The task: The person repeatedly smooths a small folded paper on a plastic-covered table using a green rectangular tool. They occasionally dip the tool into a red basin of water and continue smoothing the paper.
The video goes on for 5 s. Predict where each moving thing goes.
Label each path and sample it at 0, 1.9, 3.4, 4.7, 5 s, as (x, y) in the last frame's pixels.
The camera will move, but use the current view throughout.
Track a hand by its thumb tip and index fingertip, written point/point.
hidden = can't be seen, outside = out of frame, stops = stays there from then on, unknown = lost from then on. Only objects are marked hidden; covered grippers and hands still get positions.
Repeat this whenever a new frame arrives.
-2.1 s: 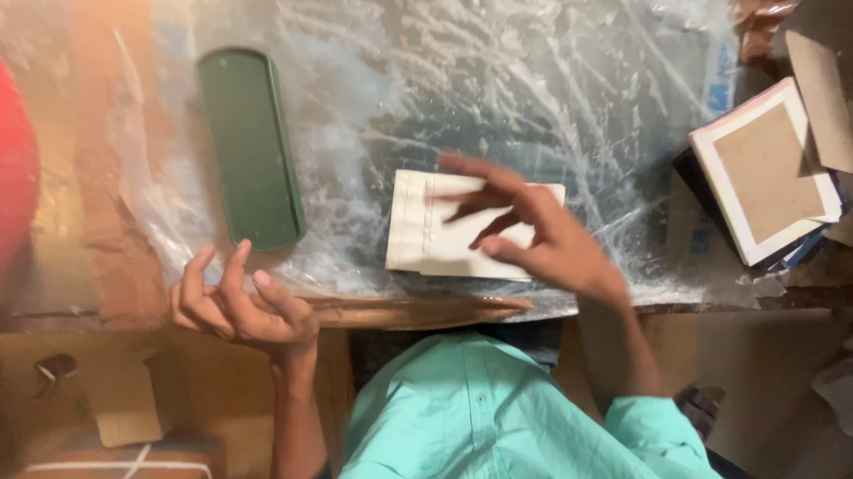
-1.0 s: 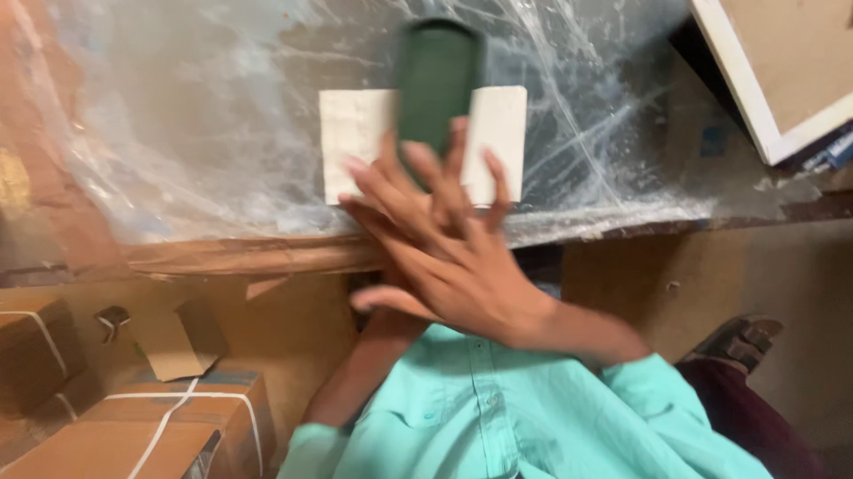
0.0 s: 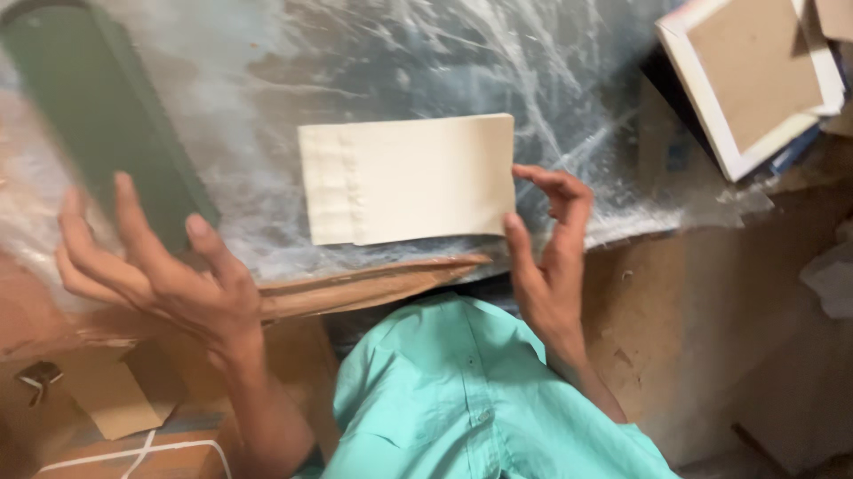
green rectangular tool: (109, 130) (109, 130) (322, 137) (108, 121) (108, 121)
cream paper sheet: (433, 178) (519, 200) hidden hidden hidden
cream paper sheet: hidden (433, 155) (433, 155) (433, 155) (412, 173)
left hand: (187, 214)/(128, 174) (171, 233)/(84, 210) (401, 225)/(363, 160) (156, 229)/(105, 199) (146, 253)/(107, 223)
right hand: (507, 219)/(540, 178) (508, 173)/(517, 141) (387, 326)/(373, 214) (495, 205)/(535, 153) (483, 199)/(494, 152)

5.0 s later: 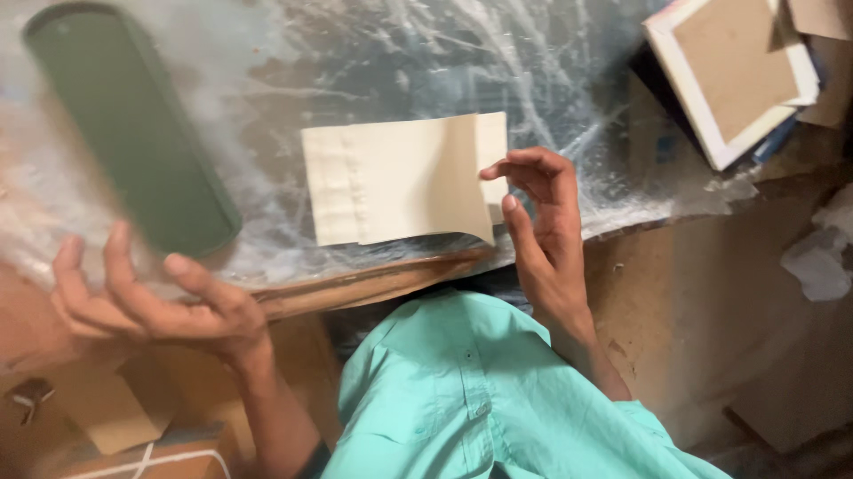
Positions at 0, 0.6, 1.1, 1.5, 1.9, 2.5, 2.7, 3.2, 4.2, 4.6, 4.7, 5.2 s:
green rectangular tool: (133, 130) (133, 130) (133, 130) (133, 130) (133, 130) (138, 92) (421, 112) (437, 119) (116, 109) stops
cream paper sheet: (426, 180) (440, 176) (440, 180) (407, 177) hidden hidden hidden hidden hidden hidden hidden hidden
cream paper sheet: hidden hidden hidden hidden (434, 177) (434, 177) (434, 177) (434, 177) (423, 181) (388, 173) (384, 171) hidden
left hand: (167, 262)/(127, 233) (154, 264)/(116, 234) (157, 264)/(114, 236) (127, 275)/(85, 244) (115, 278)/(74, 252) (235, 154)/(148, 59) (429, 188)/(434, 115) (433, 197)/(443, 139) (186, 191)/(114, 143) (79, 283)/(21, 240) (82, 284)/(30, 243) (108, 267)/(77, 234)
right hand: (494, 203)/(504, 158) (428, 192)/(438, 151) (466, 203)/(491, 152) (415, 201)/(436, 172) (396, 174)/(390, 61) (489, 207)/(522, 144) (485, 206)/(524, 142) (363, 313)/(361, 213) (496, 213)/(509, 162) (390, 196)/(419, 133) (391, 199)/(432, 145) (349, 199)/(332, 108)

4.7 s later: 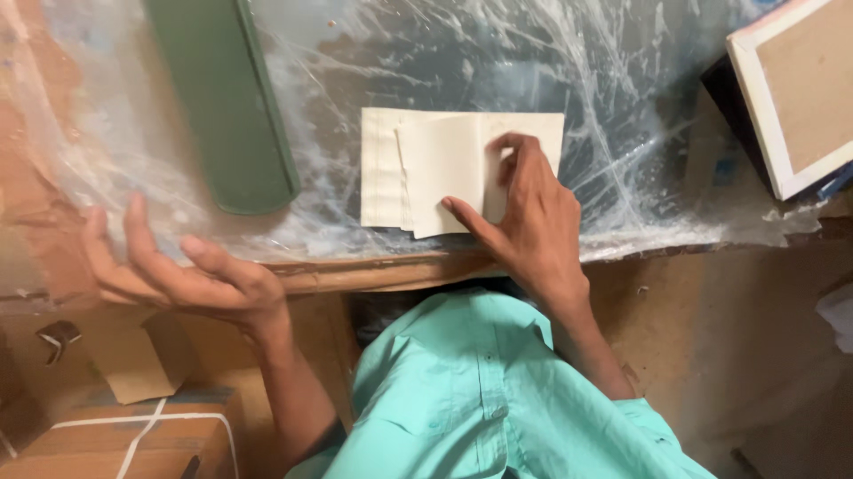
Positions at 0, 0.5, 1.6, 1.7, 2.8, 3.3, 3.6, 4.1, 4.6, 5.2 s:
green rectangular tool: (220, 85) (220, 85) (352, 52) (512, 87) (583, 96) (202, 112) (202, 112) (202, 112) (188, 47) (243, 19)
stained cream paper sheet: hidden (492, 187) (492, 187) (492, 187) (492, 187) (481, 183) (460, 185) (459, 12) hidden hidden
left hand: (186, 243)/(146, 201) (206, 231)/(182, 197) (389, 122)/(368, 49) (500, 161)/(530, 98) (552, 162)/(597, 111) (225, 186)/(145, 141) (183, 219)/(111, 195) (177, 232)/(122, 201) (265, 106)/(194, 17) (313, 90)/(275, 11)
right hand: (457, 202)/(504, 156) (431, 197)/(428, 111) (530, 216)/(564, 160) (528, 214)/(574, 154) (506, 283)/(583, 204) (544, 238)/(569, 188) (464, 209)/(470, 164) (451, 184)/(460, 103) (504, 207)/(516, 169) (533, 202)/(552, 162)

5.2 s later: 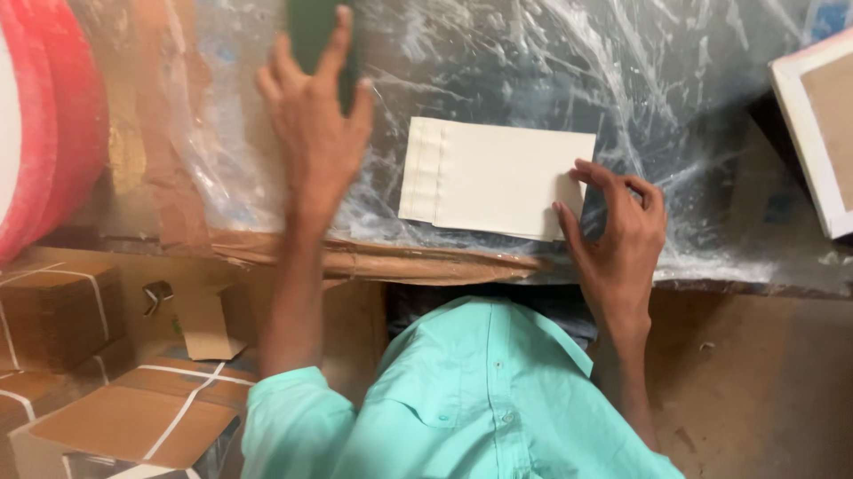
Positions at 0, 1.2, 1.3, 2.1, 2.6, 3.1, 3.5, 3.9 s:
green rectangular tool: (323, 29) (665, 149) (535, 102) (303, 89) stops
cream paper sheet: (513, 181) (513, 181) (513, 181) (455, 189) (418, 176) (408, 179) (503, 192) (515, 183)
left hand: (371, 92)/(348, 23) (643, 198)/(626, 122) (527, 164)/(493, 93) (279, 181)/(240, 157) (285, 190)/(262, 167) (284, 194)/(263, 170) (308, 199)/(289, 172) (453, 200)/(454, 186)
right hand: (562, 208)/(582, 169) (486, 285)/(538, 207) (540, 256)/(603, 203) (550, 220)/(553, 192) (447, 213)/(504, 162) (450, 197)/(485, 158) (553, 186)/(563, 168) (563, 169)/(572, 154)

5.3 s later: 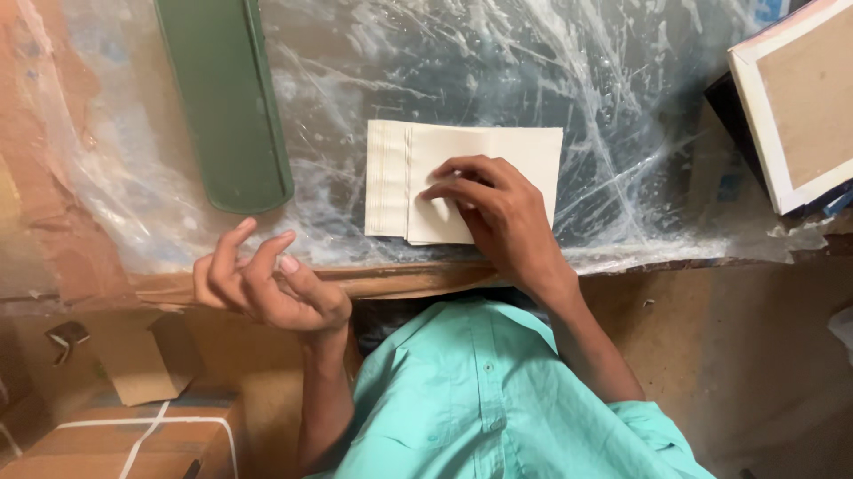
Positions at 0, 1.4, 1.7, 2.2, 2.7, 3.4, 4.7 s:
cream paper sheet: (453, 184) (479, 198) (475, 193) (464, 185) (564, 223) hidden hidden
left hand: (286, 253)/(291, 234) (290, 248)/(279, 224) (304, 248)/(281, 225) (454, 223)/(431, 173) (434, 227)/(422, 187) (302, 293)/(372, 162) outside
right hand: (459, 203)/(432, 187) (566, 217)/(584, 163) (512, 233)/(506, 207) (502, 236)/(522, 173) (585, 165)/(568, 115) (421, 290)/(487, 171) (294, 320)/(275, 318)

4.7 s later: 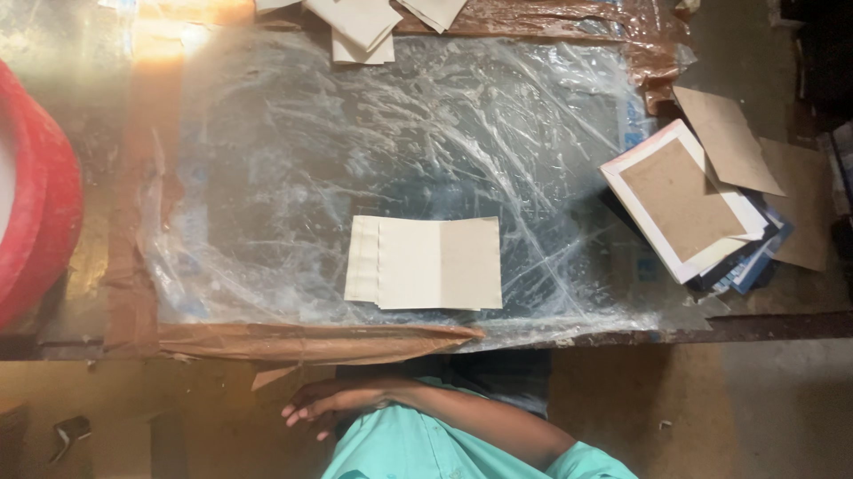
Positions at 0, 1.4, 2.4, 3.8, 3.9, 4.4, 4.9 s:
green rectangular tool: hidden hidden (211, 134) (517, 217) (557, 231) (288, 145) (273, 171)
cream paper sheet: (440, 263) (440, 263) (440, 263) (440, 263) (440, 263) (440, 263) (442, 246)
left hand: (96, 222)/(79, 198) (146, 128)/(115, 89) (260, 161)/(237, 110) (531, 260)/(530, 209) (558, 267)/(562, 216) (298, 191)/(284, 146) (390, 272)/(405, 264)
right hand: (301, 417)/(283, 419) (301, 386)/(287, 390) (326, 459)/(296, 436) (397, 320)/(392, 256) (391, 324)/(393, 257) (530, 277)/(537, 250) (525, 270)/(515, 248)

